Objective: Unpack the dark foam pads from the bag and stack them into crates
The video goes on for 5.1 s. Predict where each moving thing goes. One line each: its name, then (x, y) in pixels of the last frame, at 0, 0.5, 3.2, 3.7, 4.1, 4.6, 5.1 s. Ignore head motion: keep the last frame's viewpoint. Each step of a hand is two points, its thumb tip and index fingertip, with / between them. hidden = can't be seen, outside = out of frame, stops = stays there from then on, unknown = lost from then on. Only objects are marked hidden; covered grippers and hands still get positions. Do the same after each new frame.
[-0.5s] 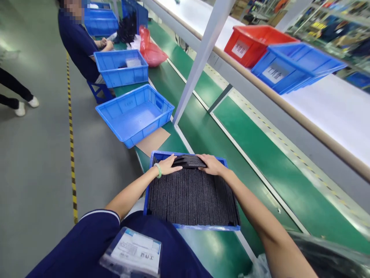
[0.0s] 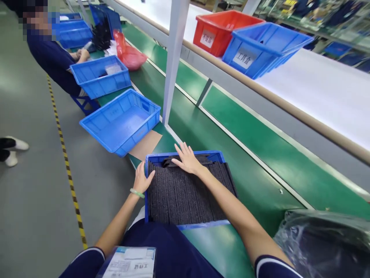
blue crate filled with foam pads: (190, 192) (189, 191) (220, 117) stops
empty blue crate: (121, 121) (121, 121) hidden (208, 232) stops
left hand: (154, 171)/(146, 160) (153, 188)/(152, 185) unknown
right hand: (170, 162)/(174, 146) (185, 152)/(191, 144) unknown

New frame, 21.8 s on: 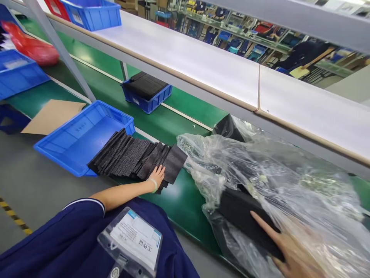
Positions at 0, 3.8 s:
long row of dark foam pads: (138, 158) (120, 146)
left hand: (159, 183)/(164, 174) (150, 176)/(157, 160)

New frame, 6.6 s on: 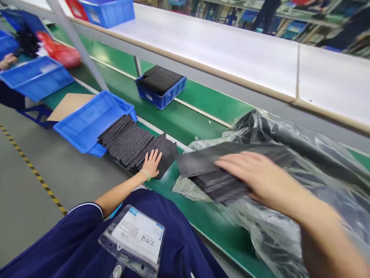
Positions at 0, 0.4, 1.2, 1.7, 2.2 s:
long row of dark foam pads: (136, 147) (141, 150) (154, 155) (148, 151) (143, 146)
bundle of dark foam pads: (225, 170) (163, 160) (168, 164) (159, 165) (159, 162)
left hand: (158, 170)/(161, 152) (136, 160)/(129, 146) (128, 131)/(120, 130) (134, 120)/(128, 119) (156, 192)/(153, 169)
right hand: (234, 178)/(223, 164) (176, 169)/(168, 159) unknown

